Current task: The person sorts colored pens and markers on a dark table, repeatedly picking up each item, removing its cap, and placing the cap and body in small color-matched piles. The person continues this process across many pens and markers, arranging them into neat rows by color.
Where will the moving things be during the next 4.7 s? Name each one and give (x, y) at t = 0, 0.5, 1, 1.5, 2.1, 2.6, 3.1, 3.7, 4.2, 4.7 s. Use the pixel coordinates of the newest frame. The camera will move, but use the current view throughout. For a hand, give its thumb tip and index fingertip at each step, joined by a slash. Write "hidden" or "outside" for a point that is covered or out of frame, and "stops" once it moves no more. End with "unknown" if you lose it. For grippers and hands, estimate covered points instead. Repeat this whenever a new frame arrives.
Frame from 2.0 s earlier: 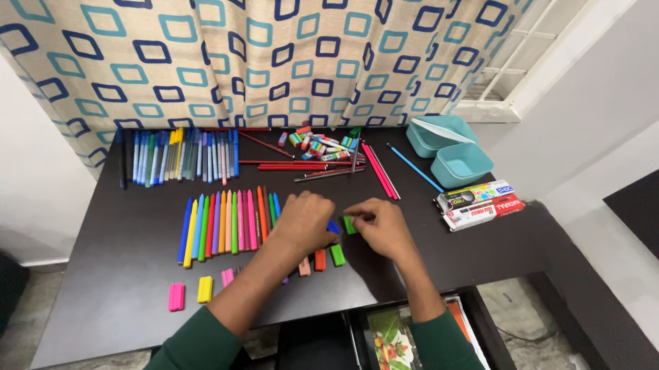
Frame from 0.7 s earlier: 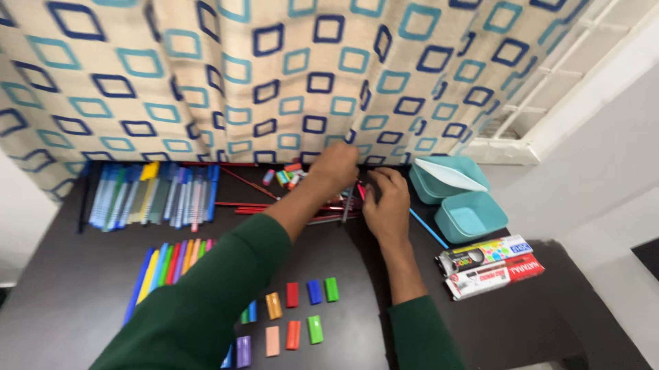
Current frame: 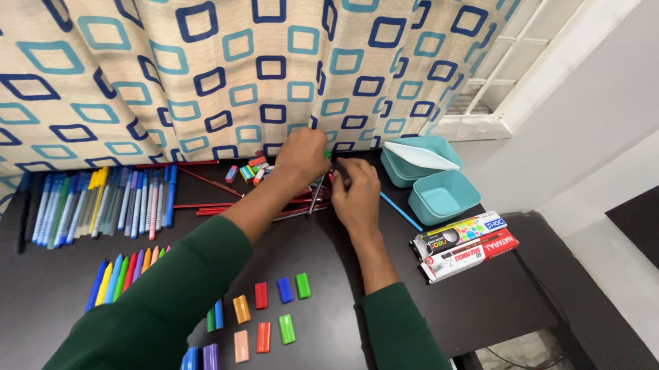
dark green marker cap: (327, 155) (321, 187) (329, 271) (325, 292) stops
gray pencil: (317, 192) (317, 192) (317, 192) (317, 192) (317, 192) (317, 192) (317, 192) (317, 192) (328, 181) (340, 176)
left hand: (323, 164)/(316, 153) (325, 197)/(313, 175) (310, 284)/(307, 242) (308, 308)/(309, 269) (304, 306)/(312, 261) (307, 308)/(316, 260) (305, 269)/(306, 222) (297, 201)/(298, 188) (313, 172)/(316, 163) (322, 178)/(319, 163)
right hand: (337, 174)/(339, 160) (324, 207)/(324, 176) (326, 291)/(330, 259) (324, 314)/(325, 280) (325, 315)/(324, 282) (327, 316)/(326, 278) (344, 243)/(351, 219) (322, 189)/(334, 177) (317, 188)/(324, 180) (337, 187)/(341, 168)

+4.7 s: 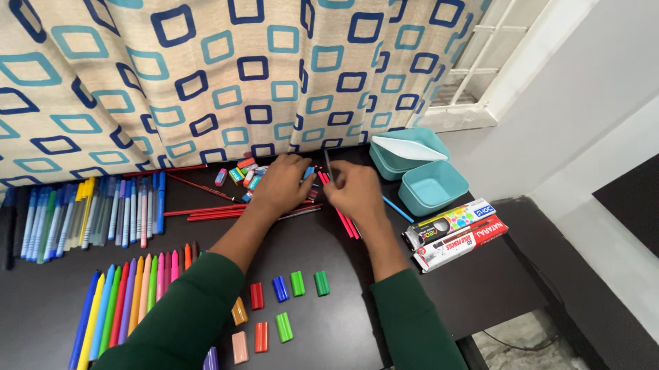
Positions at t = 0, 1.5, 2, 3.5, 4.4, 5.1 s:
light blue marker cap: (308, 173) (313, 170) hidden hidden (331, 254) (310, 324)
gray pencil: (331, 173) (334, 181) (334, 180) (339, 188) stops
left hand: (314, 176)/(310, 161) (313, 176)/(312, 166) (319, 165)/(319, 154) (303, 219)/(305, 197) (316, 266)/(326, 248) (304, 322)/(315, 304)
right hand: (329, 184)/(331, 165) (322, 178)/(324, 158) (325, 183)/(326, 148) (311, 204)/(309, 195) (333, 266)/(336, 246) (306, 349)/(311, 336)

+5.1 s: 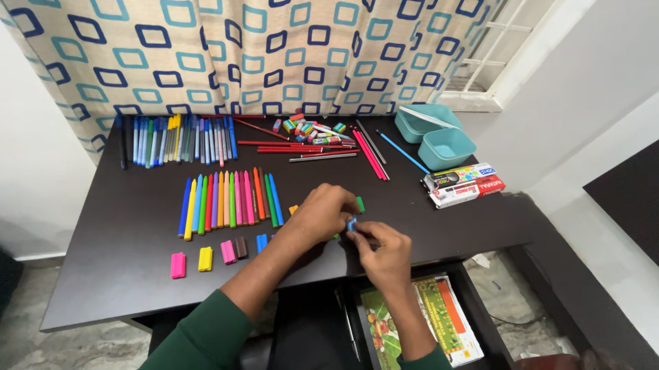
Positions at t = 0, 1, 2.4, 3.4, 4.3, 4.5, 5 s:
maroon marker cap: (348, 143) (348, 143) (354, 138) (348, 131) (359, 130) (353, 135) hidden
left hand: (348, 218)/(356, 208) (345, 197)/(355, 195) (344, 142)/(343, 137) (334, 137)/(337, 135) (341, 127)/(341, 128) stops
right hand: (351, 231)/(355, 223) (360, 230)/(364, 216) (353, 147)/(352, 138) (353, 135)/(348, 127) (357, 134)/(354, 131) (353, 140)/(352, 131) (348, 139)/(344, 127)

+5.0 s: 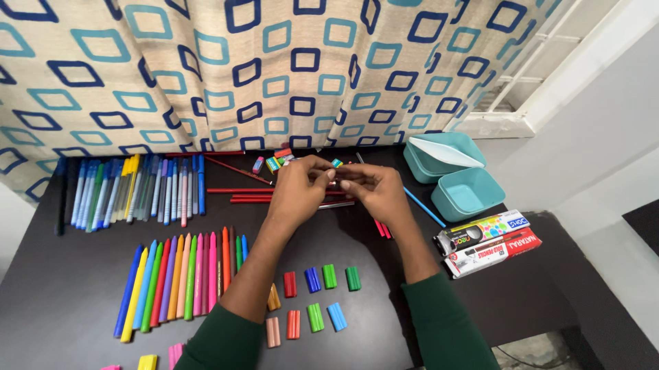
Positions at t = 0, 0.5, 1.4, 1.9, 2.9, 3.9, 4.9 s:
brown marker cap: (338, 177) (346, 183) (263, 262) (259, 260) hidden hidden hidden
maroon marker cap: hidden hidden (330, 206) (330, 206) hidden (338, 177) (295, 239)
left hand: (331, 171)/(330, 167) (343, 194)/(340, 185) (246, 271)/(252, 259) (248, 271)/(254, 260) (335, 193)/(331, 187) (334, 182)/(333, 177) (289, 241)/(288, 236)
right hand: (343, 184)/(340, 168) (356, 185)/(352, 168) (268, 252)/(265, 244) (266, 257)/(265, 248) (361, 187)/(359, 178) (355, 187)/(337, 165) (301, 231)/(299, 228)

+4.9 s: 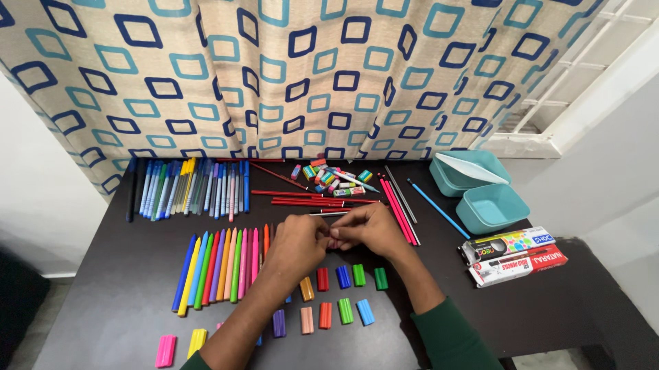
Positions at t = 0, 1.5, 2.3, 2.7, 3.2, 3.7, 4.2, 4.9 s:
light blue pencil: (439, 210) (439, 210) (439, 210) (444, 209) (408, 200) (404, 194) (398, 229) (398, 229)
left hand: (326, 237)/(325, 233) (315, 174)/(315, 166) (328, 222)/(317, 200) (336, 205)/(327, 191) (342, 197)/(331, 184) (178, 237)/(177, 220) (157, 332)/(163, 302) outside/(215, 337)
right hand: (336, 231)/(334, 228) (351, 158)/(345, 162) (390, 225)/(405, 205) (403, 198)/(416, 181) (417, 189)/(407, 175) (411, 200)/(406, 195) (277, 310)/(273, 300) outside/(225, 346)

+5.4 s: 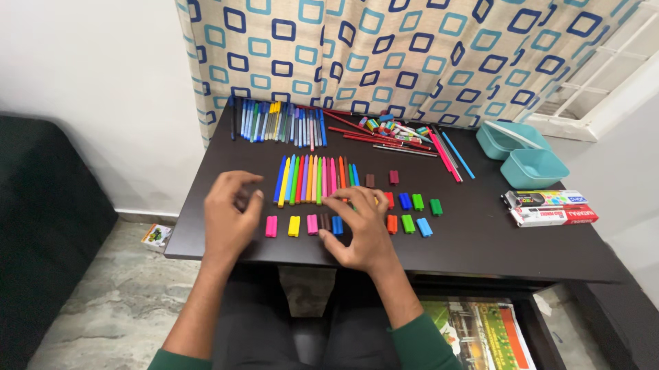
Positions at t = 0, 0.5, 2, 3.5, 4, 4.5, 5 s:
dark blue marker cap: (405, 200) (405, 200) (405, 200) (403, 197) (411, 182) (360, 160) (326, 155)
dark blue marker: (279, 179) (279, 179) (266, 172) (451, 214) (447, 210) (405, 173) (367, 169)
left hand: (257, 193)/(257, 179) (253, 190)/(253, 183) (271, 175)/(259, 183) (406, 208)/(404, 193) (413, 194)/(413, 174) (343, 152)/(358, 150) (326, 158)/(331, 150)
right hand: (321, 237)/(325, 203) (260, 244)/(265, 221) (281, 173)/(287, 169) (454, 202)/(450, 206) (454, 197)/(449, 202) (403, 163)/(393, 159) (367, 176)/(362, 162)

